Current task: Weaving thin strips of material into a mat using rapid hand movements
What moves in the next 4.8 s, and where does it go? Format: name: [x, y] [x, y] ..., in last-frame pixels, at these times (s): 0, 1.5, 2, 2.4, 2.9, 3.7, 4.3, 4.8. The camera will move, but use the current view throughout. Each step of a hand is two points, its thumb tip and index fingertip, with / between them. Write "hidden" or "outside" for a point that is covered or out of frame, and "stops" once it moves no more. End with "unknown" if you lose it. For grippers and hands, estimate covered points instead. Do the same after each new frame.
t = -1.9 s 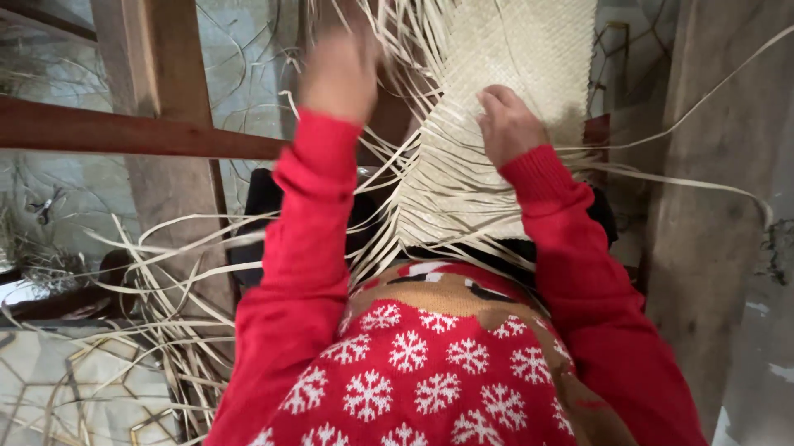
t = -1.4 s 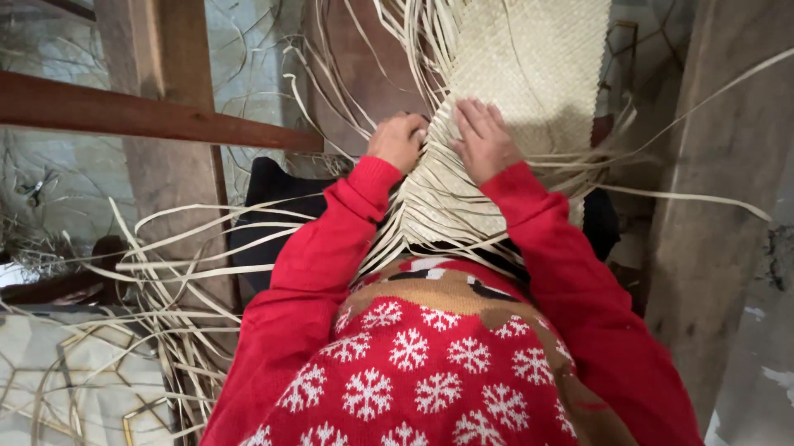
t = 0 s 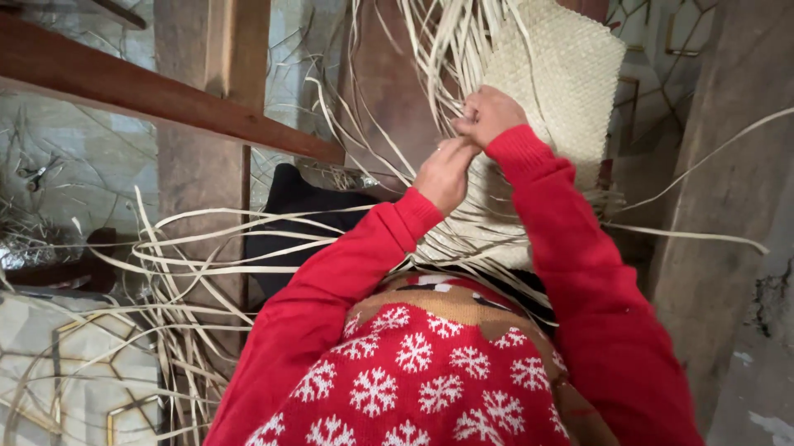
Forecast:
pale woven mat with loose strip ends: [536, 136] [531, 157] [531, 154] [527, 149] [530, 153] [527, 153] stops
left hand: [466, 159]/[481, 148] [450, 159]/[443, 162] [444, 161]/[446, 162] [449, 162]/[449, 158] [451, 165]/[451, 161] [454, 162]/[456, 161] [453, 166]/[444, 171] [449, 162]/[448, 168]
right hand: [454, 126]/[473, 120] [480, 137]/[488, 103] [458, 138]/[458, 140] [437, 137]/[443, 133] [463, 189]/[464, 181] [464, 183]/[466, 177] [448, 130]/[442, 133] [455, 128]/[461, 119]

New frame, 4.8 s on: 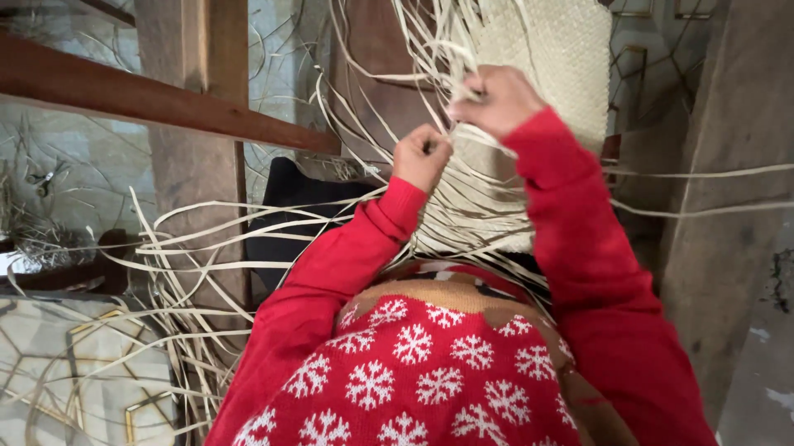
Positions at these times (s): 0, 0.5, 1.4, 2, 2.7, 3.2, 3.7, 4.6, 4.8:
pale woven mat with loose strip ends: [524, 128] [524, 129] [524, 123] [525, 127] [518, 123] [520, 122] [525, 122] [521, 108] [523, 109]
left hand: [446, 146]/[445, 152] [457, 137]/[454, 132] [467, 138]/[455, 150] [461, 135]/[457, 134] [470, 133]/[461, 135] [471, 126]/[470, 117] [472, 120]/[470, 112] [465, 117]/[460, 109] [468, 108]/[458, 101]
right hand: [449, 110]/[456, 101] [492, 116]/[496, 123] [454, 115]/[458, 111] [468, 166]/[484, 157] [477, 93]/[473, 75] [474, 97]/[473, 94] [505, 115]/[534, 114] [472, 82]/[477, 64] [464, 102]/[482, 84]

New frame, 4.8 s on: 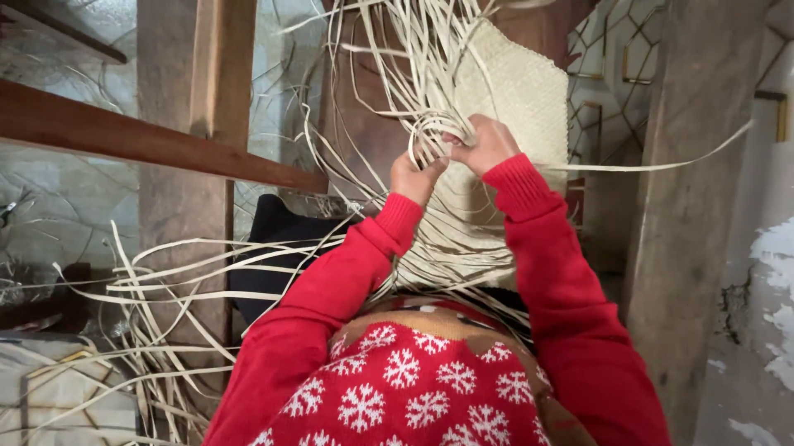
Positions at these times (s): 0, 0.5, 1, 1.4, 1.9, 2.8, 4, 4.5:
pale woven mat with loose strip ends: [499, 159] [499, 159] [496, 160] [504, 177] [498, 158] [524, 193] [526, 186] [524, 186]
left hand: [450, 156]/[441, 149] [459, 154]/[441, 140] [454, 152]/[447, 146] [452, 154]/[447, 159] [442, 135]/[433, 142] [496, 216]/[494, 170] [442, 203]/[446, 191] [435, 213]/[429, 212]
right hand: [446, 151]/[462, 135] [447, 141]/[464, 133] [473, 165]/[478, 159] [556, 116]/[622, 60] [519, 195]/[528, 201] [534, 236]/[551, 228] [480, 192]/[476, 185] [465, 195]/[465, 180]

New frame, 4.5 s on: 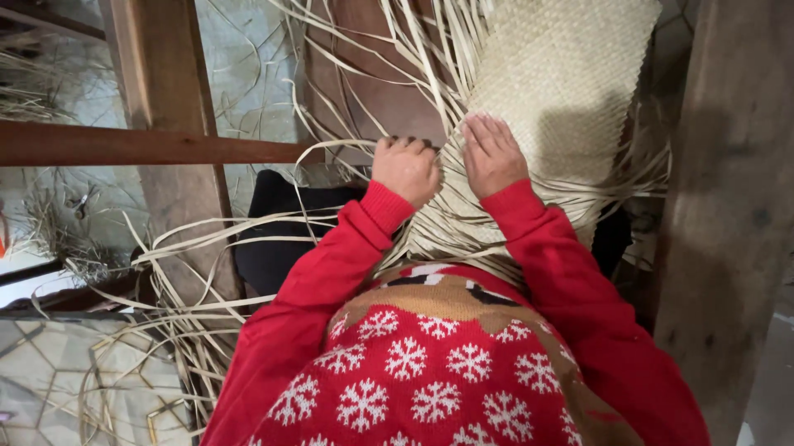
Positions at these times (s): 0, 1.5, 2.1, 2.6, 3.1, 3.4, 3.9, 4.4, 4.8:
pale woven mat with loose strip ends: [533, 124] [527, 98] [537, 103] [523, 137] [520, 132] [525, 124] [521, 128] [522, 128] [516, 127]
left hand: [433, 167]/[427, 167] [455, 115]/[442, 91] [459, 97]/[454, 102] [448, 192]/[443, 196] [418, 148]/[410, 132] [425, 145]/[416, 146] [433, 154]/[414, 150] [427, 142]/[420, 148] [426, 146]/[426, 145]
right hand: [463, 143]/[462, 126] [457, 108]/[461, 99] [405, 145]/[392, 154] [300, 322]/[316, 314] [500, 93]/[501, 68] [481, 103]/[487, 65] [477, 102]/[488, 63] [476, 102]/[488, 62] [450, 121]/[452, 118]

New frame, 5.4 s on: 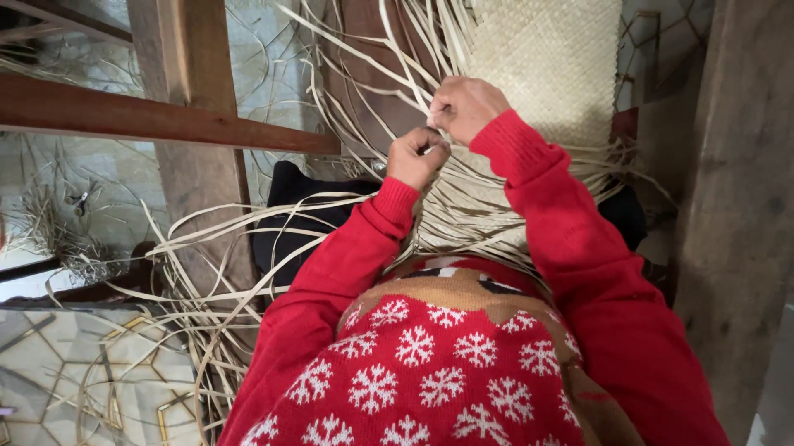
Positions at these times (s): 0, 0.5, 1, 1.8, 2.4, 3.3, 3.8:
left hand: [448, 144]/[447, 140] [448, 143]/[450, 141] [434, 145]/[435, 140] [452, 145]/[447, 141] [447, 143]/[447, 148] [453, 127]/[450, 124] [461, 133]/[458, 134]
right hand: [434, 121]/[443, 123] [464, 161]/[471, 151] [461, 158]/[462, 153] [447, 146]/[451, 141] [432, 112]/[435, 110] [459, 141]/[471, 135] [424, 90]/[440, 77]

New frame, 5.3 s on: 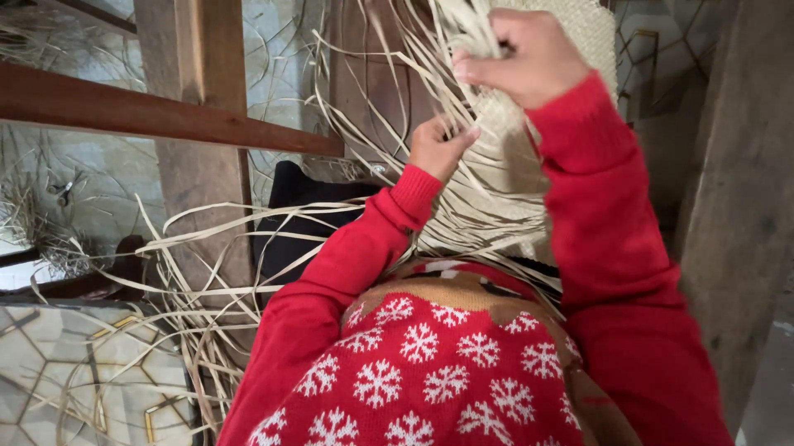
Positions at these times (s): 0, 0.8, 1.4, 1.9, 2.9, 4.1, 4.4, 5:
left hand: [476, 132]/[467, 141] [470, 121]/[468, 111] [474, 127]/[471, 118] [469, 118]/[465, 103] [476, 102]/[470, 107] [438, 129]/[445, 118] [441, 136]/[441, 133] [450, 130]/[444, 130]
right hand: [461, 78]/[468, 69] [516, 116]/[555, 122] [485, 124]/[500, 130] [470, 91]/[483, 97] [491, 135]/[488, 105] [494, 115]/[490, 98] [469, 130]/[466, 114] [474, 118]/[469, 109]

